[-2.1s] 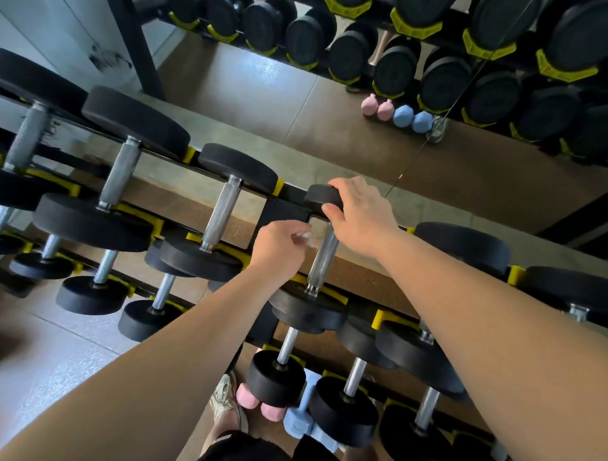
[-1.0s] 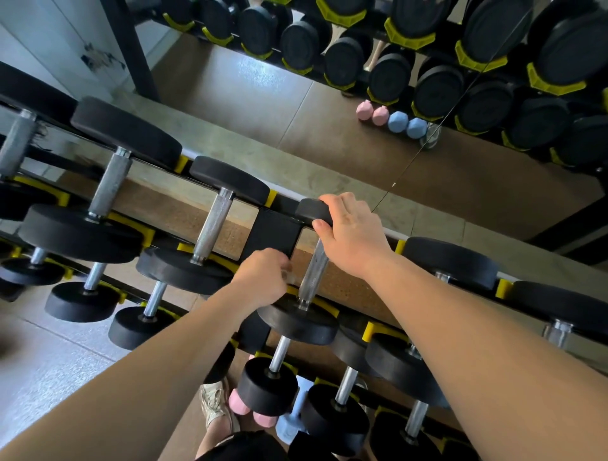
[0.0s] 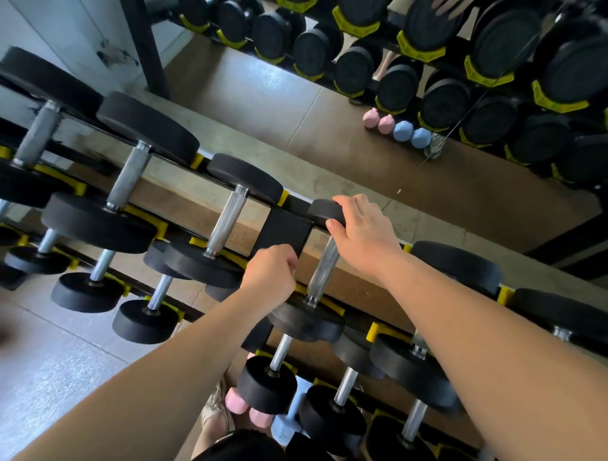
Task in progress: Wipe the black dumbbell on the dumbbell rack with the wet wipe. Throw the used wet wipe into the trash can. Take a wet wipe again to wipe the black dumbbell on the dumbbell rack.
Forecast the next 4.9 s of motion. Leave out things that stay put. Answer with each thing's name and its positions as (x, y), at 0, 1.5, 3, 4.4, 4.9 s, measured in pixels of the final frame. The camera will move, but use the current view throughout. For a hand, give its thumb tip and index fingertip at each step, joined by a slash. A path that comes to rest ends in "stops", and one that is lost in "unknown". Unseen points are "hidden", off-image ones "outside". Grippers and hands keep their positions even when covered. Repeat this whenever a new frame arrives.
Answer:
left hand: (285, 272)/(296, 266) outside outside outside outside
right hand: (332, 219)/(336, 201) outside outside outside outside

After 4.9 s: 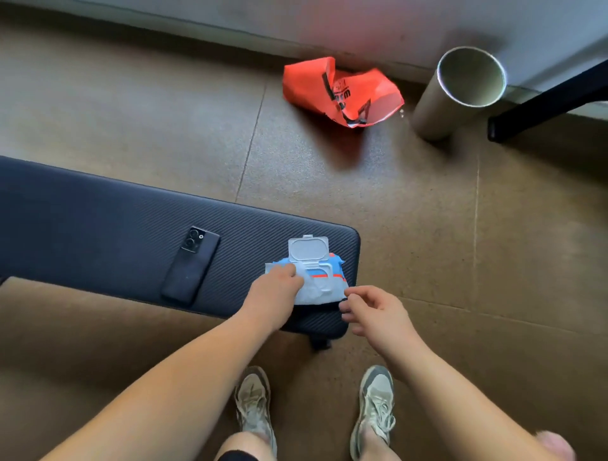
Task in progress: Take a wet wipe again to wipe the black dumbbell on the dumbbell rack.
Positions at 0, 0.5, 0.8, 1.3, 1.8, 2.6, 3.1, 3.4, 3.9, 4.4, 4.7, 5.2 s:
white wet wipe: (312, 287) (442, 354) hidden hidden hidden hidden hidden outside outside outside outside outside
left hand: (287, 288)/(292, 286) (429, 386)/(427, 384) unknown
right hand: (354, 299)/(344, 293) (436, 407)/(434, 348) unknown

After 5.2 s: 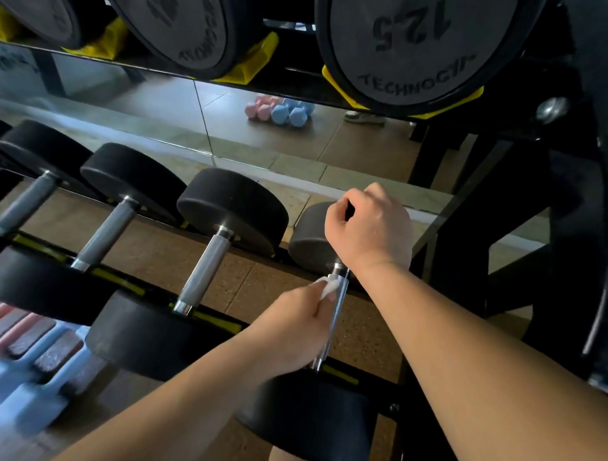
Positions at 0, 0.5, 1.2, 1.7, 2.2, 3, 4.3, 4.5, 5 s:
white wet wipe: (330, 286) (315, 272) (314, 288) (334, 291) (332, 295) (301, 276) (282, 257) (312, 285) (304, 285)
left hand: (337, 289)/(334, 300) (320, 268)/(311, 305) (346, 293)/(329, 277) (336, 290)/(321, 326) (333, 292)/(320, 330) (307, 277)/(304, 297) (277, 237)/(289, 260) (326, 283)/(335, 282) (317, 297)/(341, 287)

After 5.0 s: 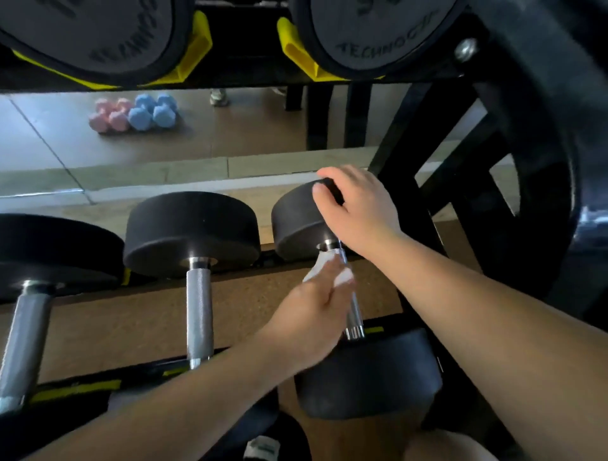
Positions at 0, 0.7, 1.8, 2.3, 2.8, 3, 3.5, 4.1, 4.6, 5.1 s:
white wet wipe: (329, 269) (353, 293) (347, 287) (359, 318) (345, 265) (360, 301) (357, 287) (349, 285) (371, 264) (341, 260)
left hand: (351, 272)/(360, 254) (354, 324)/(372, 308) (358, 325)/(375, 293) (364, 302)/(361, 311) (351, 314)/(365, 300) (344, 295)/(360, 302) (359, 317)/(368, 315) (339, 324)/(358, 305) (404, 202)/(418, 198) (344, 310)/(362, 294)
right hand: (320, 184)/(319, 179) (399, 302)/(385, 331) (406, 287)/(375, 321) (406, 286)/(376, 322) (404, 287)/(377, 319) (403, 287)/(376, 320) (401, 281)/(376, 320) (398, 282)/(381, 306) (399, 277)/(379, 298) (398, 287)/(383, 305)

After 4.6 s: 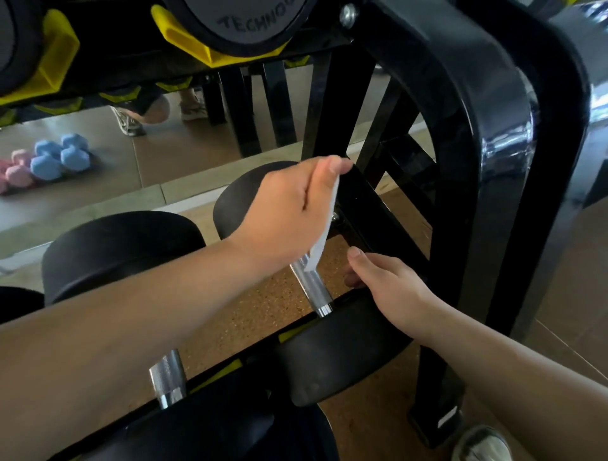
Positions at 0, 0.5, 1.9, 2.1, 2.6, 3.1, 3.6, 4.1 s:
white wet wipe: (321, 233) (297, 243) (310, 267) (303, 271) (290, 247) (294, 252) (293, 235) (283, 249)
left hand: (333, 161)/(347, 158) (312, 291)/(326, 271) (267, 315)/(293, 268) (261, 306)/(288, 270) (255, 313)/(278, 272) (250, 311)/(269, 271) (262, 290)/(253, 257) (270, 299)/(264, 263)
right hand: (353, 241)/(343, 269) (356, 252)/(348, 274) (320, 241)/(309, 238) (300, 241)/(297, 247) (298, 267)/(306, 228) (298, 266)/(295, 243) (317, 218)/(307, 209) (286, 263)/(279, 233)

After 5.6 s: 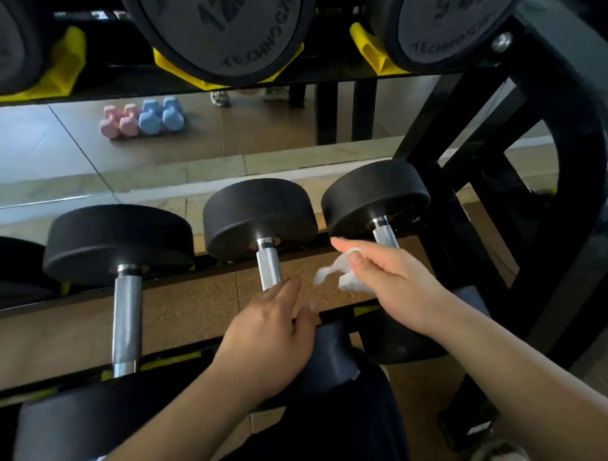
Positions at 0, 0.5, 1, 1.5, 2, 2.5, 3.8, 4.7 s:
white wet wipe: (342, 272) (245, 254) (256, 271) (271, 283) (277, 292) (280, 311) hidden (270, 297)
left hand: (316, 298)/(308, 268) (282, 304)/(283, 307) (277, 309)/(285, 320) (285, 326)/(248, 298) (283, 328)/(240, 294) (284, 336)/(244, 299) (274, 335)/(243, 303) (276, 336)/(248, 303)
right hand: (349, 254)/(329, 236) (263, 246)/(237, 226) (278, 277)/(260, 287) (284, 310)/(244, 295) (261, 296)/(243, 309) (240, 297)/(265, 292) (267, 330)/(268, 324) (261, 313)/(257, 301)

